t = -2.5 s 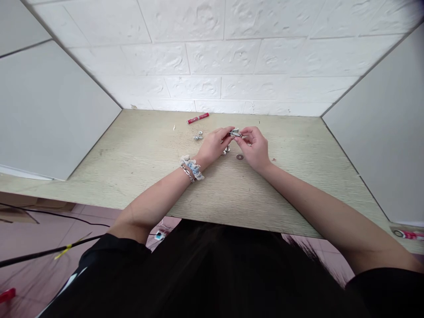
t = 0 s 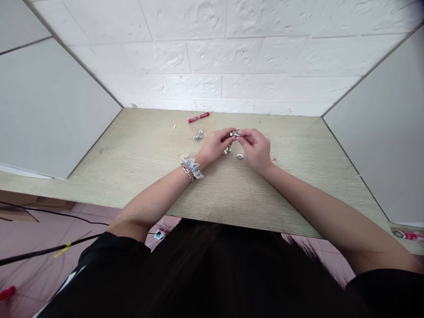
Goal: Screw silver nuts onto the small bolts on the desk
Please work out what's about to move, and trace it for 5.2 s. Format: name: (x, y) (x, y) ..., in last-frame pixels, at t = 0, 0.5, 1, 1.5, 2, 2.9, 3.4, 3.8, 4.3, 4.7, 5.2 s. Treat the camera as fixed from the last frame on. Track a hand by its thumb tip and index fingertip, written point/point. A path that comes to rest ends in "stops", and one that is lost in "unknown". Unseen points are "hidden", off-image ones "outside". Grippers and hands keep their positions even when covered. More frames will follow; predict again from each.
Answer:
right hand: (238, 138)/(237, 136) (236, 136)/(237, 136) (243, 132)/(238, 134) (244, 130)/(240, 146) (241, 132)/(238, 142) (236, 139)/(237, 134) (234, 138)/(237, 135) (235, 136)/(236, 136) (233, 137)/(237, 136) (237, 135)/(237, 137) (236, 133)/(234, 136)

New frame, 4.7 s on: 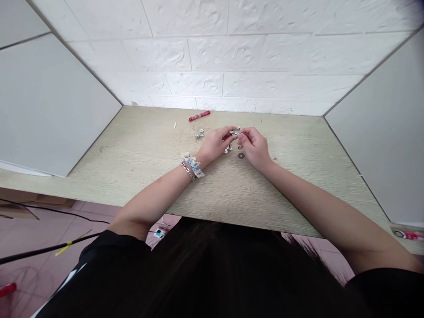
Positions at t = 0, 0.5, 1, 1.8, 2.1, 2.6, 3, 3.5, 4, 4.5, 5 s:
left hand: (233, 137)/(237, 129) (236, 139)/(236, 133) (234, 138)/(236, 132) (233, 140)/(234, 136) (233, 140)/(234, 136) (231, 133)/(235, 135) (228, 128)/(230, 130) (229, 129)/(232, 131) (230, 130)/(232, 133) stops
right hand: (238, 133)/(237, 135) (237, 132)/(235, 135) (236, 134)/(236, 134) (235, 135)/(235, 134) (235, 134)/(235, 134) (235, 134)/(236, 134) (237, 134)/(239, 132) (234, 139)/(235, 135) (233, 140)/(236, 136) (236, 136)/(237, 136) (246, 133)/(237, 148)

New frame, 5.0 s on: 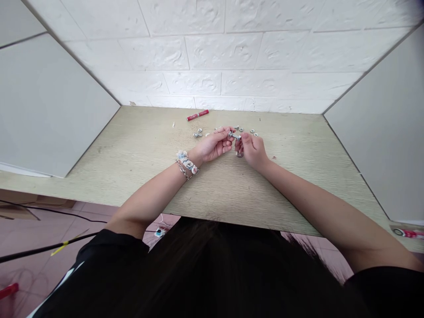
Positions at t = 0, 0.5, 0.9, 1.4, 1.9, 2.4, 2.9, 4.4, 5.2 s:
right hand: (244, 131)/(235, 147) (229, 142)/(233, 150) (235, 141)/(231, 140) (234, 141)/(232, 136) (233, 139)/(231, 134) (239, 133)/(233, 139) (231, 138)/(234, 133) (237, 134)/(233, 137) (235, 135)/(232, 140)

